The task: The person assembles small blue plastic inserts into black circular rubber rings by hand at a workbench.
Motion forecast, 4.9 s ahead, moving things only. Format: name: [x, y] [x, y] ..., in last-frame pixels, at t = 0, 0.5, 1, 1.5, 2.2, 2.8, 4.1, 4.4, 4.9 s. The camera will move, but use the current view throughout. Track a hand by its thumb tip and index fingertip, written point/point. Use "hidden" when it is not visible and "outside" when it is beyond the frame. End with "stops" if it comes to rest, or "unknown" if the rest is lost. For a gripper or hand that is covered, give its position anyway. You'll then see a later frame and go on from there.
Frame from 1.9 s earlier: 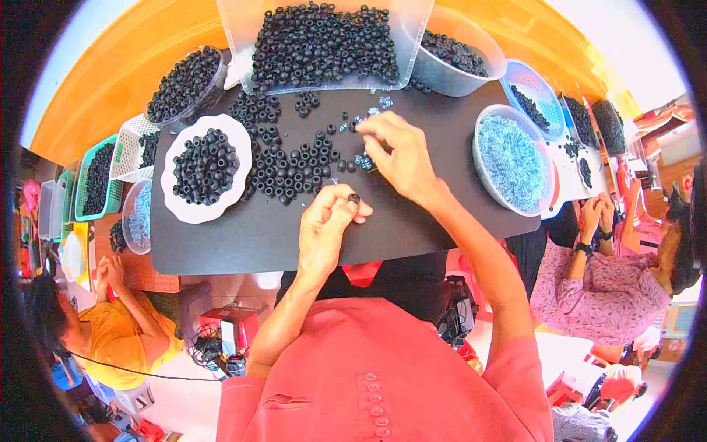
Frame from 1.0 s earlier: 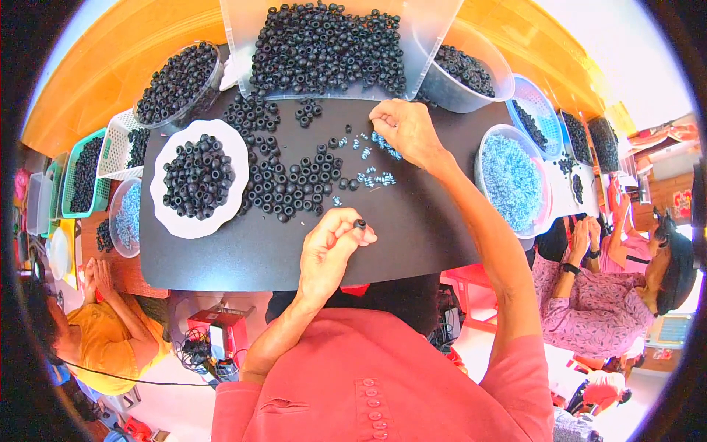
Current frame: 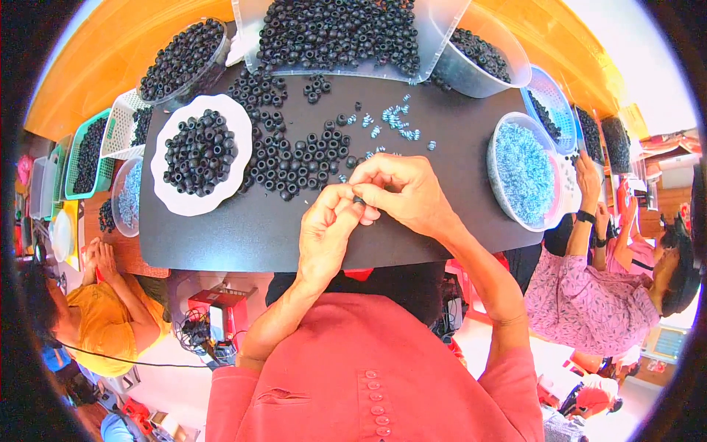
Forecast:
black rubber ring: [358, 200] [359, 201] [371, 209] [374, 207] [367, 205] [364, 202] [367, 197] [374, 197] hidden
left hand: [356, 205]/[361, 195] [358, 207]/[361, 194] [368, 215]/[370, 206] [371, 216]/[375, 207] [365, 212]/[367, 205] [361, 211]/[363, 199] [360, 201]/[371, 196] [351, 200]/[363, 192] [352, 199]/[367, 195]
right hand: [359, 188]/[357, 188] [364, 186]/[361, 181] [332, 76]/[317, 72] [336, 94]/[328, 87] [345, 128]/[338, 122] [379, 202]/[371, 195] [368, 206]/[364, 184] [373, 204]/[372, 183] [458, 67]/[461, 59]

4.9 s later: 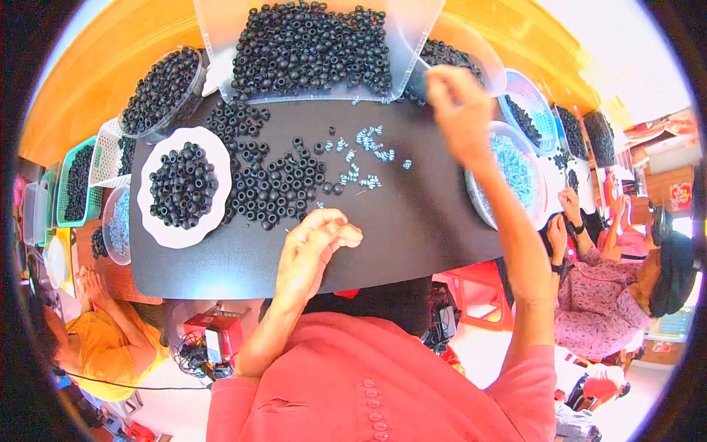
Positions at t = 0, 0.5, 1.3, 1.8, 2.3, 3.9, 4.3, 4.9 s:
left hand: [330, 225]/[345, 220] [338, 231]/[350, 226] [349, 229]/[362, 227] [304, 209]/[320, 200] [317, 216]/[331, 204] [329, 219]/[339, 215] stops
right hand: [430, 83]/[433, 75] [375, 108]/[368, 102] [280, 150]/[271, 138] [326, 213]/[317, 199] [339, 229]/[336, 215] [336, 119]/[335, 112] [347, 175]/[339, 171] [337, 215]/[334, 209]

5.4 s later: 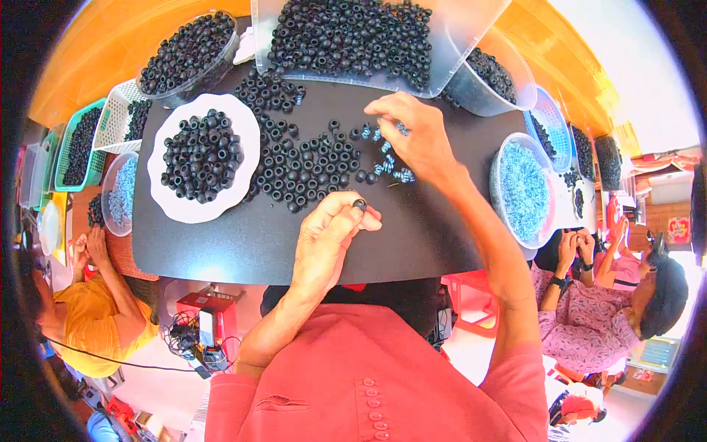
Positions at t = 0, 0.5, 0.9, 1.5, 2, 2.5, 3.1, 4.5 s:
black rubber ring: [360, 204] [359, 206] [355, 202] [361, 206] [366, 211] [367, 211] [365, 207] [507, 82]
left hand: [354, 209]/[365, 204] [355, 212]/[366, 205] [350, 208]/[358, 196] [355, 211]/[364, 203] [363, 215]/[370, 208] [366, 219]/[371, 209] [359, 215]/[367, 199] [348, 224]/[361, 216]
right hand: [387, 117]/[382, 107] [380, 143]/[375, 132] [407, 210]/[403, 197] [396, 196]/[389, 184] [378, 211]/[373, 201] [382, 212]/[376, 202] [375, 213]/[370, 196] [504, 88]/[505, 78]

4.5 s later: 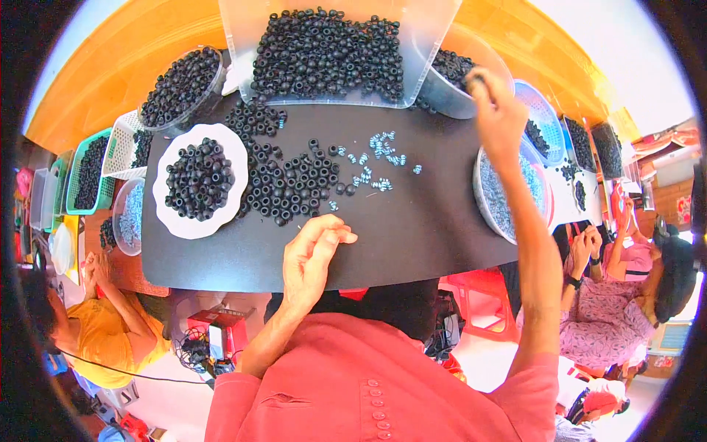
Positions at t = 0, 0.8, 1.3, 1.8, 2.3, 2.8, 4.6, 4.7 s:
black rubber ring: hidden hidden [309, 126] [326, 191] [338, 217] [337, 226] [340, 234] [339, 234]
left hand: [329, 233]/[343, 225] [352, 241]/[356, 234] [350, 243]/[354, 236] [323, 224]/[316, 199] [337, 226]/[336, 209] [335, 233]/[336, 223] [340, 243]/[338, 235] [338, 242]/[337, 235]
right hand: [473, 88]/[474, 77] [296, 122]/[280, 113] [311, 132]/[299, 120] [335, 197]/[329, 185] [349, 224]/[344, 214] [350, 228]/[346, 219] [319, 148]/[313, 141] [325, 156]/[319, 150]

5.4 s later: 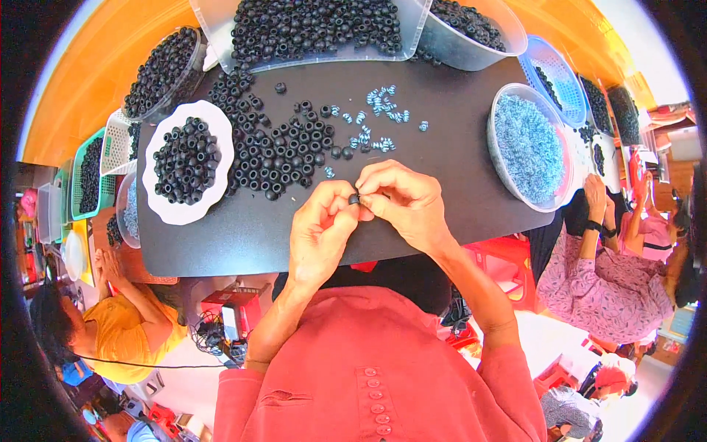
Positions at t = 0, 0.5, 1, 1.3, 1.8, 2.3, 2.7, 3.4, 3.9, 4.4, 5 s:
black rubber ring: [353, 199] [361, 202] [336, 205] [334, 205] [340, 202] [356, 195] [358, 194] [364, 193] stops
left hand: [352, 206]/[356, 196] [355, 208]/[362, 199] [333, 209]/[338, 200] [333, 211]/[335, 202] [338, 207]/[343, 198] [354, 203]/[357, 191] [354, 199]/[362, 188] [359, 199]/[366, 186] [355, 196]/[363, 185] [352, 196]/[361, 184] [347, 195]/[361, 184]
right hand: [369, 197]/[366, 190] [379, 194]/[373, 185] [389, 163]/[383, 150] [367, 160]/[361, 147] [379, 179]/[375, 169] [370, 195]/[364, 188] [369, 196]/[362, 186] [372, 198]/[369, 186] [374, 198]/[369, 177] [365, 198]/[364, 178] [366, 193]/[366, 174]

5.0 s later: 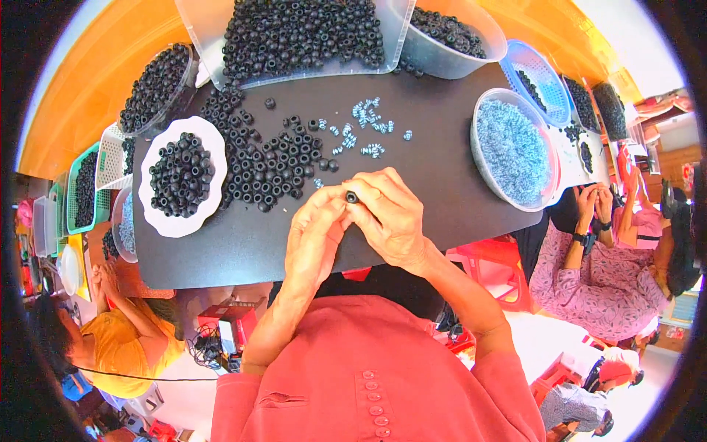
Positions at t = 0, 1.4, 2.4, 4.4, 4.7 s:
left hand: [335, 204]/[348, 193] [355, 216]/[361, 213] [355, 214]/[363, 211] [347, 210]/[351, 199] [346, 211]/[348, 199]
right hand: [353, 201]/[353, 183] [356, 143]/[351, 132] [297, 120]/[290, 113] [363, 200]/[361, 189] [355, 208]/[353, 203]

